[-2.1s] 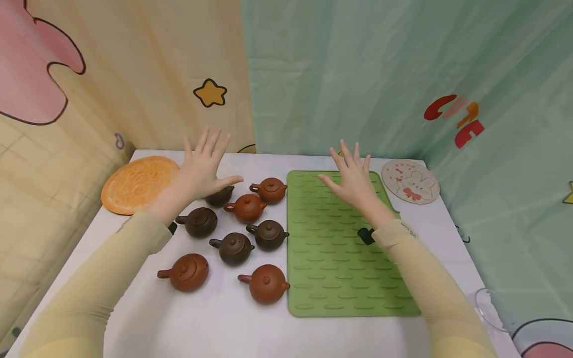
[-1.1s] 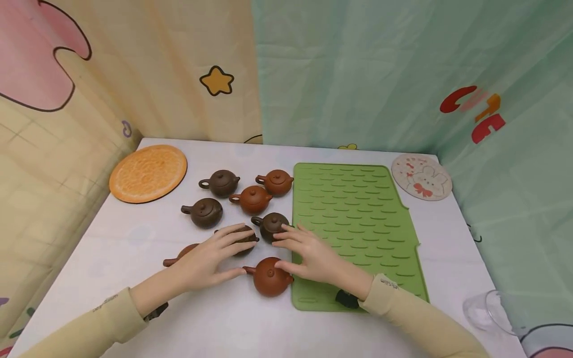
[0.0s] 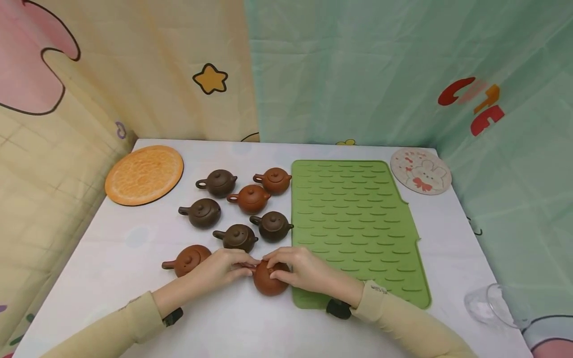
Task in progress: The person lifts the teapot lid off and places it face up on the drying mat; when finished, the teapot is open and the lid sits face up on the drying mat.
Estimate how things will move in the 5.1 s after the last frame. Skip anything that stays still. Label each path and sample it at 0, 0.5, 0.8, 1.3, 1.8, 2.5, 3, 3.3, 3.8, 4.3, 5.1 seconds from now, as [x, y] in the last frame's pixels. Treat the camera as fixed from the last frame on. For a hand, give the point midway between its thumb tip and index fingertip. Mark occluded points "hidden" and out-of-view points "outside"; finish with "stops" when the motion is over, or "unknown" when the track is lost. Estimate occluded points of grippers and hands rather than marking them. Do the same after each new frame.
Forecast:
reddish-brown teapot lid: [269, 271] [316, 241] [324, 243] [325, 251] [323, 256] stops
dark brown teapot lid: [273, 222] [273, 222] [273, 222] [273, 222] [273, 222] [273, 222] [273, 222] [273, 222] [272, 222] [273, 221] [316, 202]
left hand: [253, 270] [253, 271] [253, 271] [253, 272] [253, 272] [250, 235] [251, 218] [253, 217] [259, 220] stops
right hand: [266, 274] [316, 237] [323, 236] [322, 247] [319, 251] [316, 226] [271, 215] [266, 218] [265, 224] [268, 223] [315, 197]

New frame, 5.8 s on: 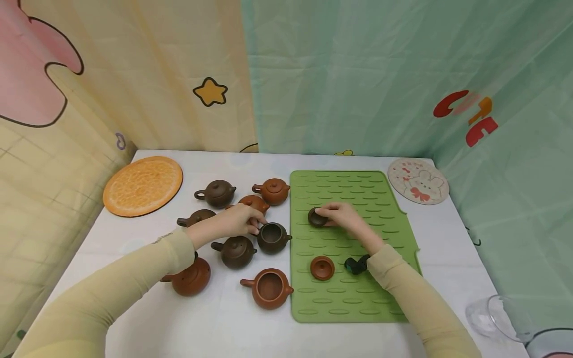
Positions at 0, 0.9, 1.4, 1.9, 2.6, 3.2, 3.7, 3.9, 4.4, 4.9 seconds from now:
small reddish-brown teapot lid: [274, 186] [274, 186] [274, 186] [274, 186] [273, 186] [274, 186] [282, 175] [297, 171] [317, 175] [315, 181]
left hand: [259, 230] [259, 231] [258, 216] [251, 178] [258, 185] stops
right hand: [315, 211] [314, 215] [313, 202] [278, 176] [269, 183] [268, 185] [282, 173] [299, 168] [318, 169] [316, 175]

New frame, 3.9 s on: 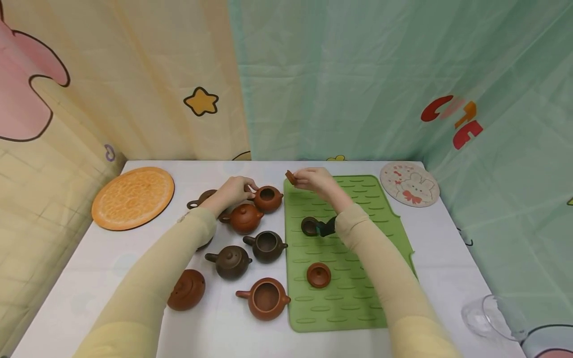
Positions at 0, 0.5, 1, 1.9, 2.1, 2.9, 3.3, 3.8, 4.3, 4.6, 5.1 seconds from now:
small reddish-brown teapot lid: [291, 178] [311, 181] [309, 187] stops
reddish-brown teapot lid: [244, 213] [244, 213] [244, 213] [244, 213] [244, 213] [244, 213] [244, 213] [244, 214] [243, 213] [242, 213] [298, 189]
left hand: [253, 194] [253, 194] [253, 194] [253, 194] [254, 192] [226, 211] stops
right hand: [292, 174] [311, 175] [310, 181] [307, 186] [309, 185] [270, 190] [238, 210] [238, 211] [237, 211] [238, 209] [299, 185]

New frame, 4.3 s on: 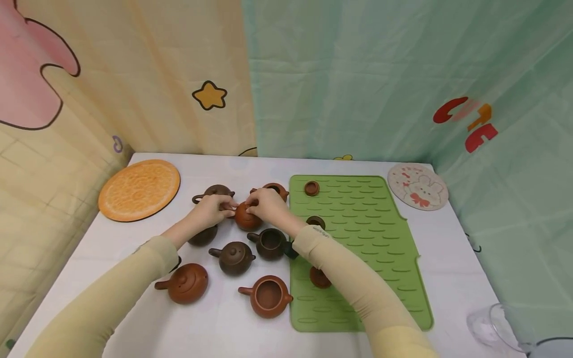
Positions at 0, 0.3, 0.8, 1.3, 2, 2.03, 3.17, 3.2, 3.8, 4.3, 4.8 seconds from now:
reddish-brown teapot lid: [248, 210] [248, 210] [304, 188] [341, 200] stops
dark brown teapot lid: [234, 254] [234, 254] [234, 254] [234, 254] [234, 254] [234, 254] [234, 253] [234, 253] [233, 252] [301, 223] [349, 226]
left hand: [232, 212] [232, 212] [232, 212] [232, 212] [232, 211] [232, 211] [220, 250] stops
right hand: [243, 207] [244, 206] [305, 184] [343, 190] [341, 193] [341, 193] [230, 250] [228, 252] [227, 253] [302, 220] [350, 218]

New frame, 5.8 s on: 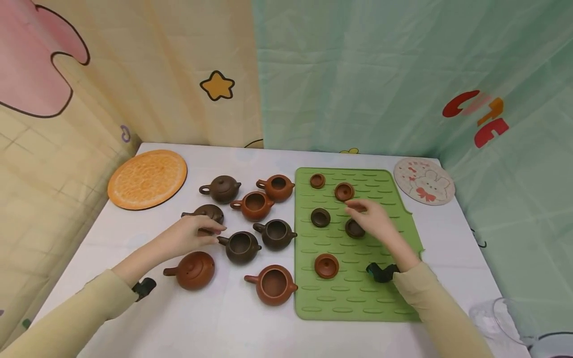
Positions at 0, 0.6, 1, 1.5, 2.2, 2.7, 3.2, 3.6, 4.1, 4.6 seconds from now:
reddish-brown teapot lid: [192, 267] [192, 267] [191, 267] [190, 267] [282, 228] [353, 239] [369, 274] stops
left hand: [217, 238] [177, 266] [174, 271] [173, 271] [174, 271] [174, 272] [174, 271] [174, 271] [175, 270] [167, 231]
right hand: [342, 208] [202, 244] [182, 267] [184, 269] [283, 225] [353, 234] [363, 269] [364, 272] [363, 269] [340, 232]

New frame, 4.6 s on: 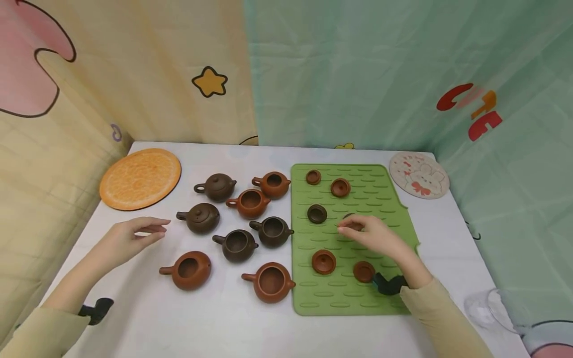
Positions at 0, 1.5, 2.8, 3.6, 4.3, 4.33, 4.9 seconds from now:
small dark brown teapot lid: [201, 214] [200, 214] [317, 182] [375, 208] stops
left hand: [162, 232] [187, 214] [187, 215] [187, 215] [187, 204] [188, 202] [203, 181]
right hand: [336, 229] [193, 214] [318, 180] [379, 201] [375, 187] [371, 184] [264, 164]

